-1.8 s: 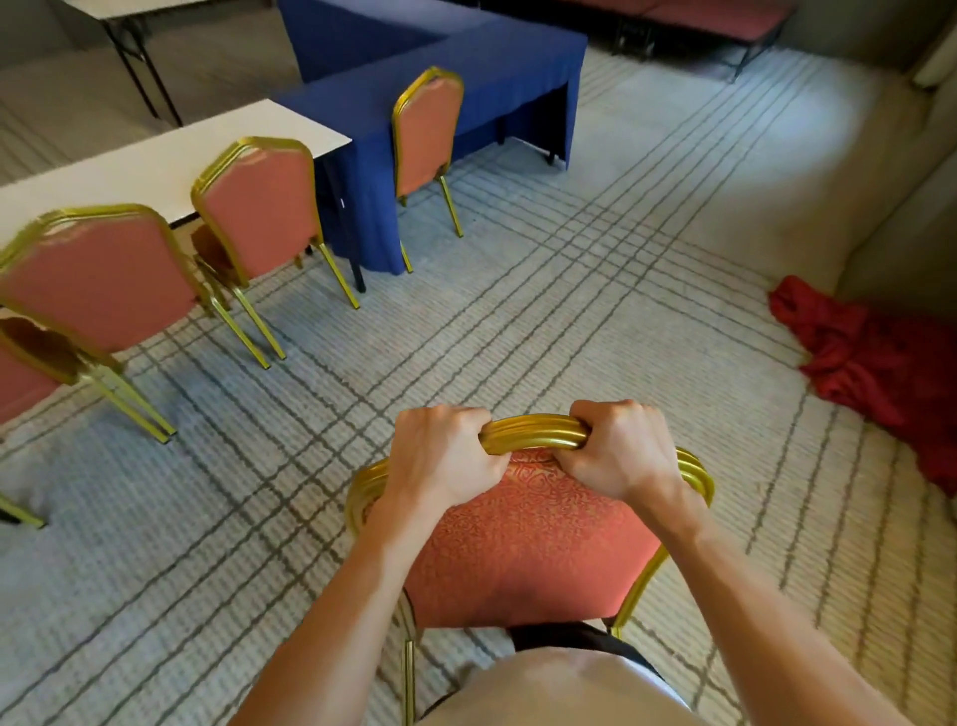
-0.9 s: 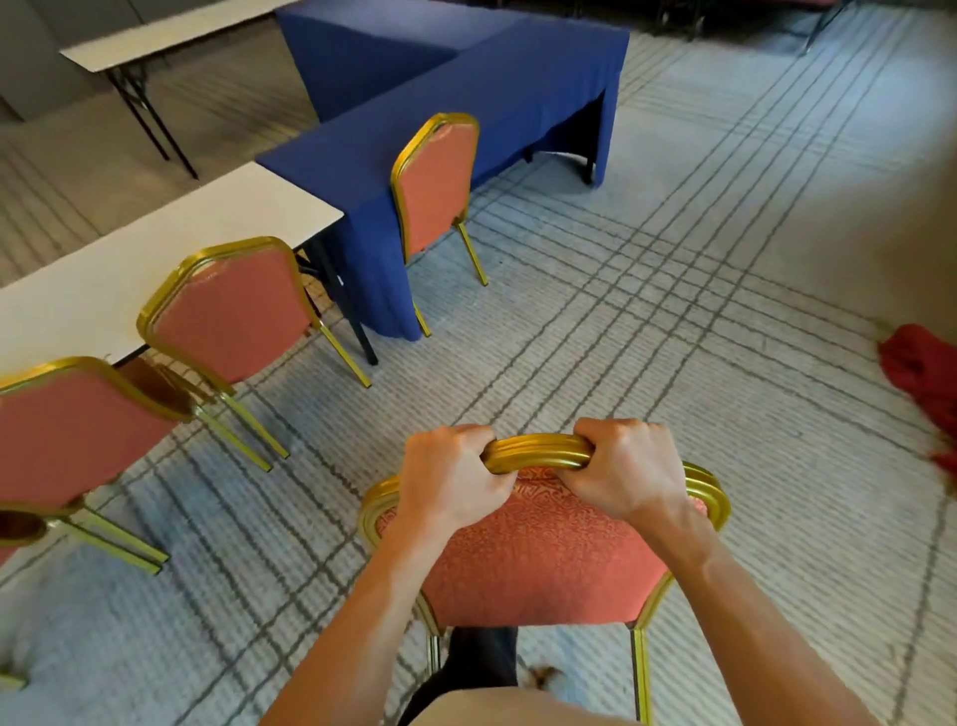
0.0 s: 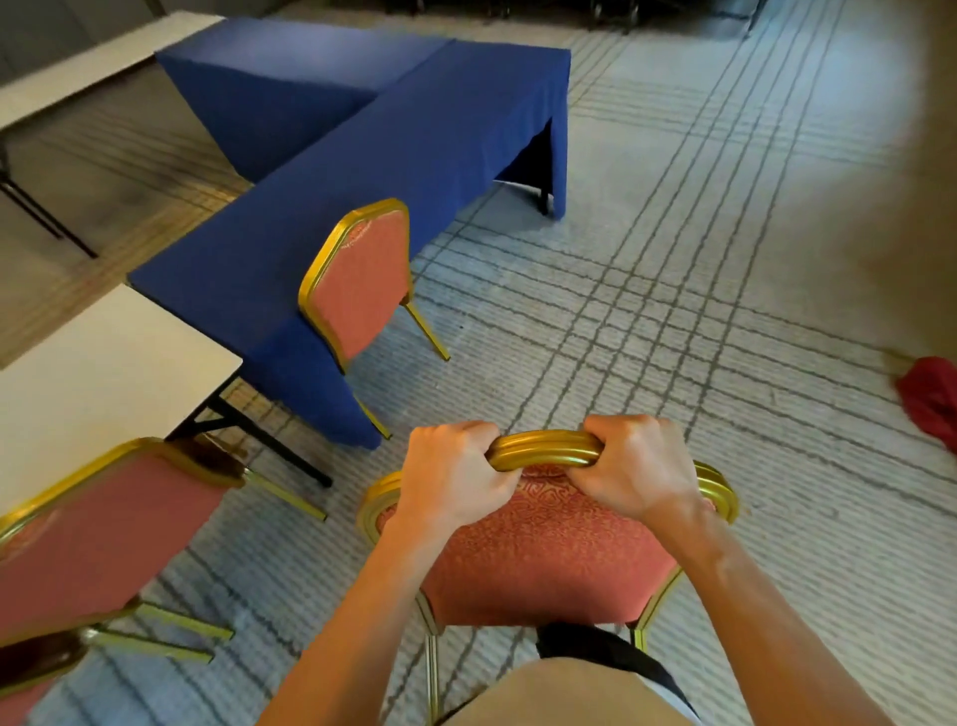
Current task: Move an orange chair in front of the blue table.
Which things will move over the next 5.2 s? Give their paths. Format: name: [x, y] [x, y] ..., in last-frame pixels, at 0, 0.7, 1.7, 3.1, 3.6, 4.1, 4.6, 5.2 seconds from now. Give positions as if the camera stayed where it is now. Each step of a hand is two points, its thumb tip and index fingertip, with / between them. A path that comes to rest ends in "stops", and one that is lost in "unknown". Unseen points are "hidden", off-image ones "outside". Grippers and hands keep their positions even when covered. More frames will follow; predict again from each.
orange chair with gold frame: [544, 551] [566, 271] [524, 107] [426, 88] [455, 106] [483, 127] [513, 156] [526, 138]
left hand: [515, 453]/[483, 463] [534, 233]/[516, 233] [496, 87]/[487, 84] [404, 86]/[398, 84] [434, 103]/[428, 111] [497, 126]/[481, 140] [534, 162]/[523, 165] [532, 162]/[516, 176]
right hand: [563, 457]/[596, 461] [568, 229]/[595, 213] [518, 95]/[531, 82] [420, 87]/[423, 74] [440, 95]/[444, 96] [497, 126]/[483, 132] [545, 163]/[523, 163] [542, 127]/[535, 130]

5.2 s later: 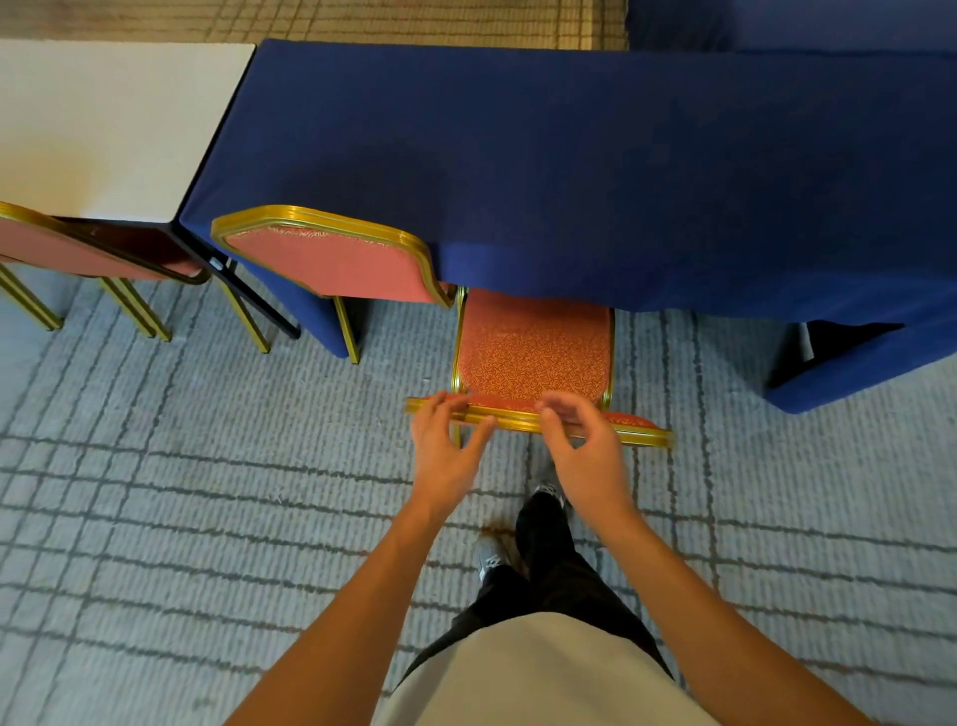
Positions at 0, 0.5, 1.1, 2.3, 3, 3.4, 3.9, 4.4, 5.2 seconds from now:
orange chair with gold frame: [534, 386] [538, 379] [534, 349] [560, 215] [567, 228] [562, 213] [562, 209] [553, 235] [553, 235]
left hand: [493, 420]/[473, 401] [475, 388]/[498, 400] [491, 373]/[499, 369] [522, 233]/[531, 225] [525, 237]/[539, 235] [525, 230]/[527, 226] [508, 215]/[523, 232] [350, 251]/[371, 259] outside
right hand: [544, 412]/[540, 398] [587, 402]/[551, 426] [560, 384]/[554, 381] [588, 228]/[585, 225] [594, 242]/[587, 241] [585, 229]/[582, 229] [581, 211]/[557, 234] [432, 220]/[411, 246] outside

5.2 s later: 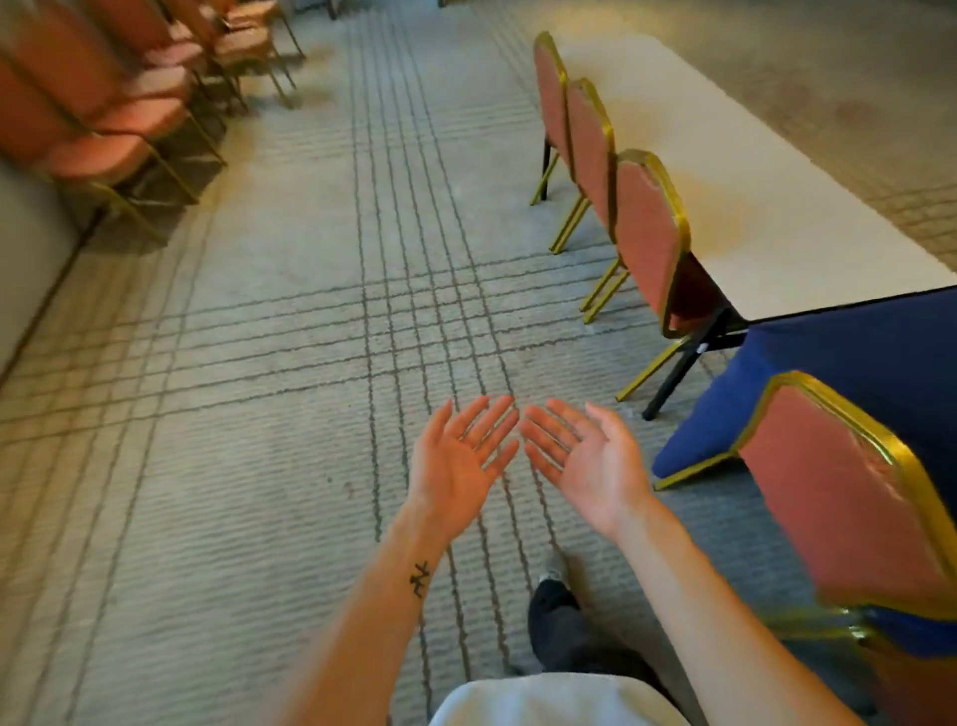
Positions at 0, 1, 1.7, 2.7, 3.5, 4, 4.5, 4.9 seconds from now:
left hand: [456, 403]/[486, 405] [122, 269]/[159, 266] outside outside outside outside outside outside
right hand: [582, 408]/[547, 407] [220, 219]/[205, 234] [56, 169]/[43, 183] outside outside outside outside outside

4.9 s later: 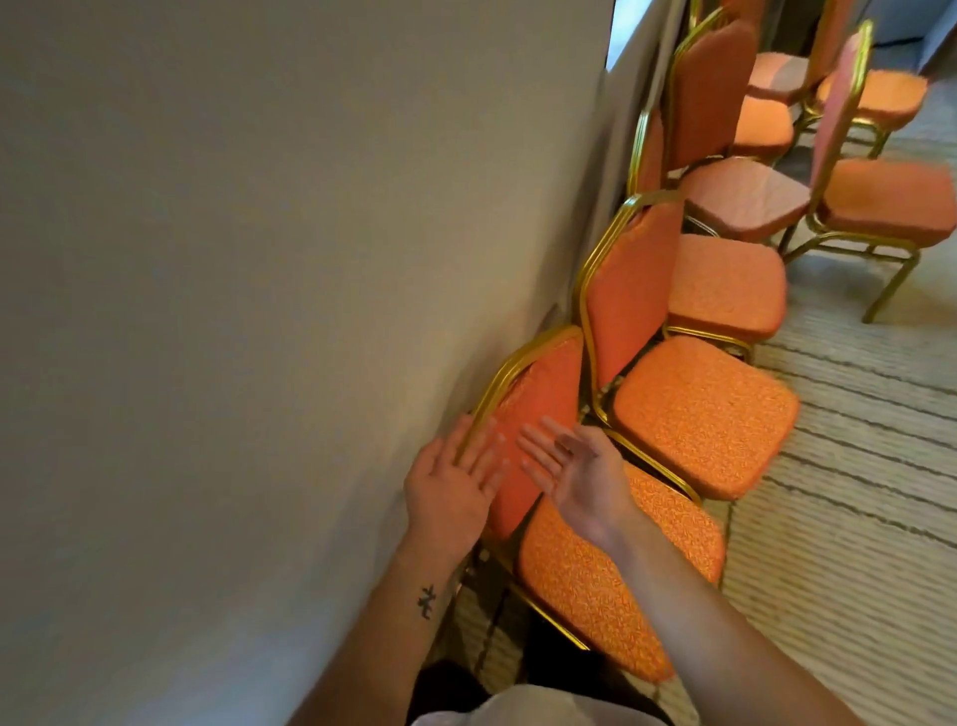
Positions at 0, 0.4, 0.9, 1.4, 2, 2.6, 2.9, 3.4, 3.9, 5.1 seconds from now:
orange chair with gold frame: [568, 501] [568, 501] [568, 501] [596, 542] [653, 570] [721, 615] [749, 615] [785, 652] [756, 639] [770, 691]
left hand: [447, 436]/[476, 423] [441, 392]/[470, 387] [454, 385]/[483, 384] [525, 388]/[546, 390] [722, 439]/[744, 452] outside outside outside outside outside
right hand: [570, 427]/[539, 423] [536, 376]/[512, 376] [533, 373]/[516, 380] [606, 408]/[578, 405] [792, 478]/[748, 474] outside outside outside outside outside

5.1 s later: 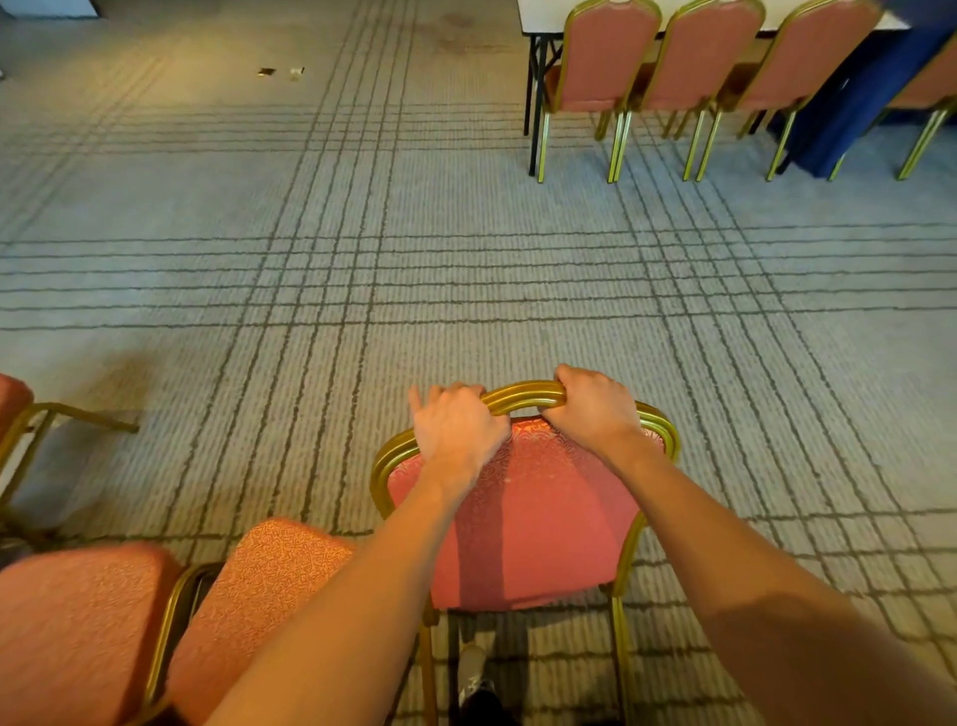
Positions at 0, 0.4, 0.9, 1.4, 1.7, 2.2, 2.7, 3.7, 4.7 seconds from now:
orange chair with gold frame: [531, 516] [545, 518] [545, 464] [614, 370] [685, 321] [837, 257] [927, 211] outside outside
left hand: [493, 415]/[482, 420] [507, 415]/[483, 429] [509, 372]/[486, 391] [617, 294]/[586, 299] [696, 261]/[666, 258] [859, 199]/[830, 186] [929, 177]/[912, 161] outside outside
right hand: [543, 401]/[561, 394] [543, 408]/[564, 399] [551, 366]/[571, 365] [653, 307]/[681, 310] [740, 263]/[767, 285] [896, 214]/[926, 227] outside outside outside

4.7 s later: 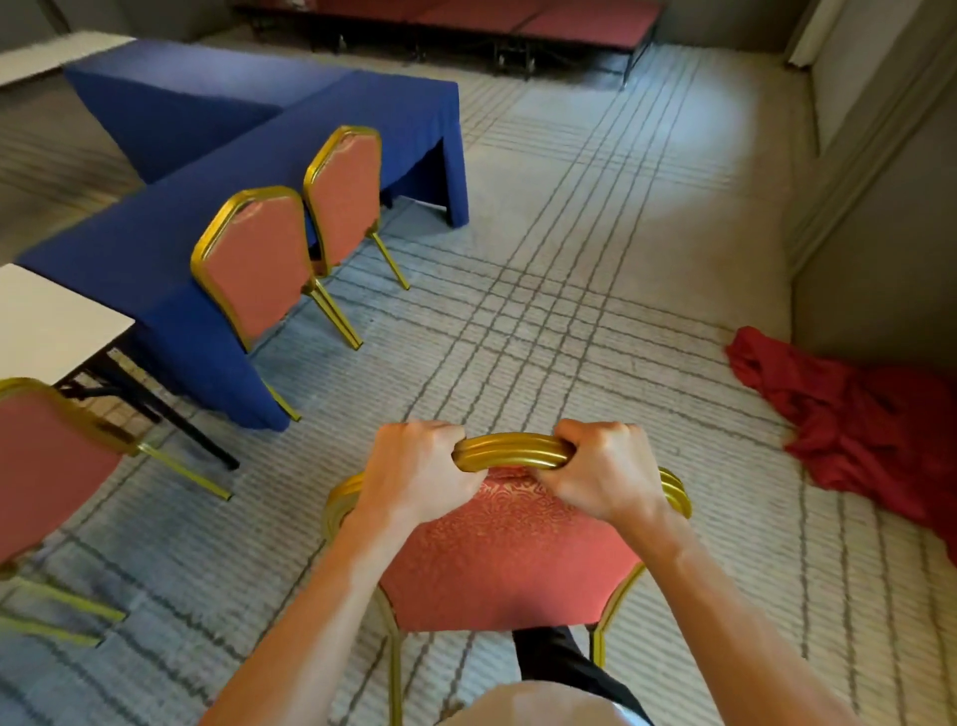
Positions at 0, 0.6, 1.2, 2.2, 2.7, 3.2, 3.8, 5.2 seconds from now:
orange chair with gold frame: [505, 551] [520, 286] [489, 164] [470, 71] [435, 46] [410, 40] [407, 54] [458, 93]
left hand: [480, 461]/[446, 468] [493, 249]/[474, 246] [478, 140]/[462, 134] [449, 61]/[439, 63] [414, 38]/[408, 37] [389, 29]/[385, 28] [389, 59]/[387, 52] [469, 94]/[461, 104]
right hand: [534, 461]/[574, 465] [525, 243]/[552, 239] [500, 138]/[519, 136] [465, 52]/[480, 50] [428, 30]/[441, 22] [399, 31]/[407, 25] [397, 44]/[404, 42] [473, 87]/[463, 96]

